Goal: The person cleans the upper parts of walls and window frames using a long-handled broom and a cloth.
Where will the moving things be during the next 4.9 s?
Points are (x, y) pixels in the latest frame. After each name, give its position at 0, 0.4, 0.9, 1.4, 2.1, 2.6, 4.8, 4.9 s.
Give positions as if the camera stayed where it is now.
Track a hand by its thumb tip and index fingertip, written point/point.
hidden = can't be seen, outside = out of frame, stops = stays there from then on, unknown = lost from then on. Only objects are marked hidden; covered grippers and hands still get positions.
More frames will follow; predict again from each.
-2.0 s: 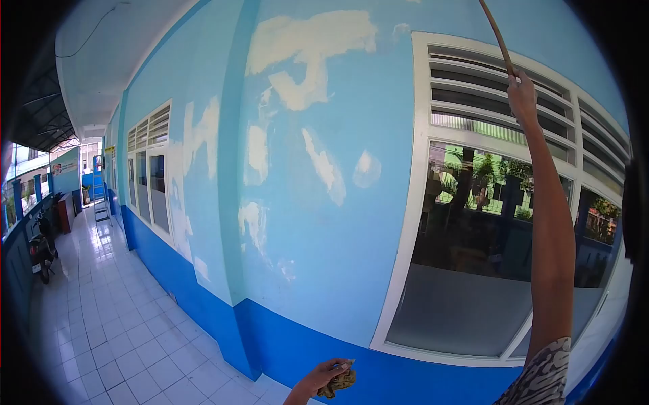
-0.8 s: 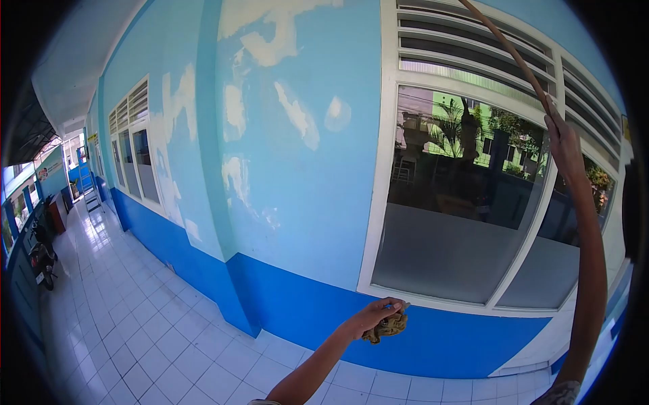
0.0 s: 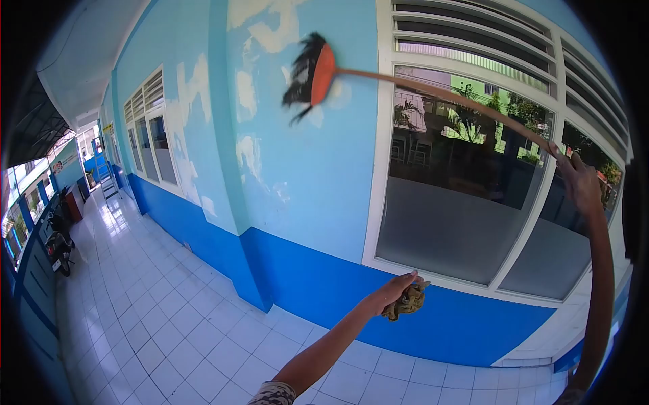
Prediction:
long-handled broom with orange head and black bristles: (426, 89) (413, 114) (313, 373) (314, 141) (276, 229) outside hidden (448, 227)
crumpled olive-yellow cloth: (407, 300) (431, 246) outside (317, 255) (254, 229) (232, 219) hidden hidden
left hand: (417, 267)/(422, 282) (421, 210)/(441, 226) (342, 384)/(345, 393) (312, 233)/(311, 249) (300, 295)/(301, 307) (237, 215)/(243, 211) unknown
right hand: (560, 166)/(553, 145) (464, 260)/(470, 232) outside/(348, 394) (299, 290)/(305, 267) (304, 330)/(307, 321) (357, 62)/(371, 51) unknown

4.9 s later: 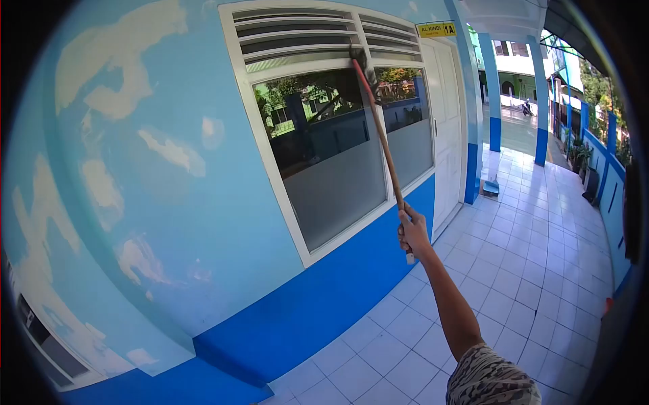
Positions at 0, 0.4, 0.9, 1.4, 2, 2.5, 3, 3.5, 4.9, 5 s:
long-handled broom with orange head and black bristles: (387, 154) (365, 247) (409, 284) (423, 273) (358, 343) (483, 248) (432, 322) (475, 216) (491, 208) (501, 209)
crumpled olive-yellow cloth: hidden (335, 391) outside outside outside (382, 397) (470, 296) (452, 323) (514, 235) (509, 236)
left hand: (251, 404)/outside (329, 375)/(328, 373) outside outside (333, 401)/(336, 401) (380, 381)/(380, 383) (442, 285)/(465, 281) (431, 306)/(447, 306) (517, 234)/(515, 241) (515, 231)/(513, 238)
right hand: (400, 211)/(402, 202) (429, 327)/(416, 317) (424, 331)/(420, 324) (454, 302)/(445, 302) (426, 381)/(402, 387) (513, 293)/(511, 280) (513, 304)/(498, 302) (506, 252)/(502, 241) (525, 242)/(517, 242) (521, 235)/(516, 233)

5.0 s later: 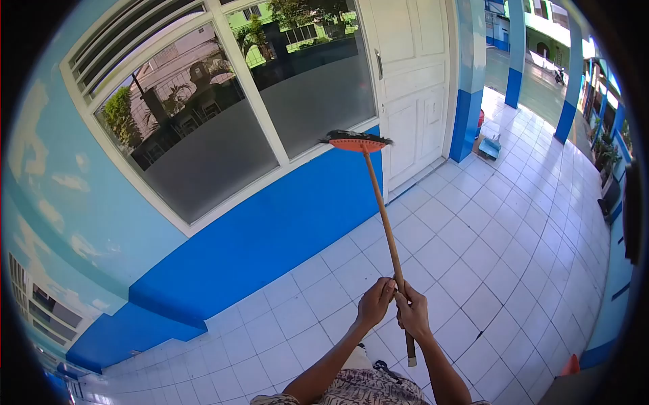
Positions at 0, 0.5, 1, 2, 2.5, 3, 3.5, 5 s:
long-handled broom with orange head and black bristles: (388, 233) (420, 152) (365, 196) (463, 154) (417, 172) (368, 229) (431, 171) (243, 303)
crumpled olive-yellow cloth: (384, 282) (376, 258) (386, 250) (385, 321) (393, 295) (383, 300) (354, 364) outside
left hand: (392, 283)/(391, 287) (370, 241)/(373, 249) (373, 235)/(385, 243) (364, 312)/(374, 310) (374, 284)/(380, 285) (368, 289)/(372, 292) (338, 355)/(342, 355) outside
right hand: (398, 296)/(398, 283) (432, 183)/(428, 179) (422, 222)/(412, 222) (455, 172)/(451, 172) (440, 189)/(433, 184) (410, 237)/(397, 232) (425, 199)/(422, 203) (233, 318)/(234, 311)

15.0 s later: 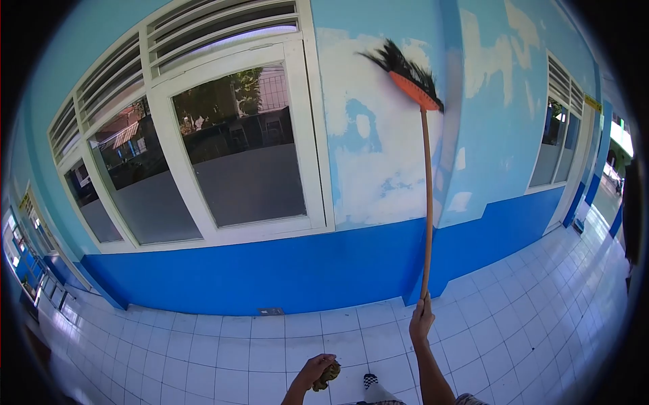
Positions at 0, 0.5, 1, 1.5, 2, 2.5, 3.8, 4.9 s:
long-handled broom with orange head and black bristles: (429, 187) (330, 287) (290, 231) (312, 108) (303, 111) (295, 48) (31, 172) (36, 220)
crumpled olive-yellow cloth: (327, 376) (296, 394) (300, 385) (270, 398) (233, 379) (197, 356) (145, 394) (124, 386)
left hand: (332, 356)/(334, 358) (297, 378)/(302, 378) (294, 369)/(298, 375) (257, 386)/(266, 402) (226, 396)/outside (191, 338)/(199, 337) (138, 381)/(147, 381) (116, 373)/(124, 372)
right hand: (422, 301)/(428, 290) (382, 361)/(384, 347) (361, 334)/(363, 320) (331, 239)/(341, 211) (349, 196)/(344, 161) (435, 102)/(381, 87) (26, 177)/(27, 185) (41, 232)/(44, 230)

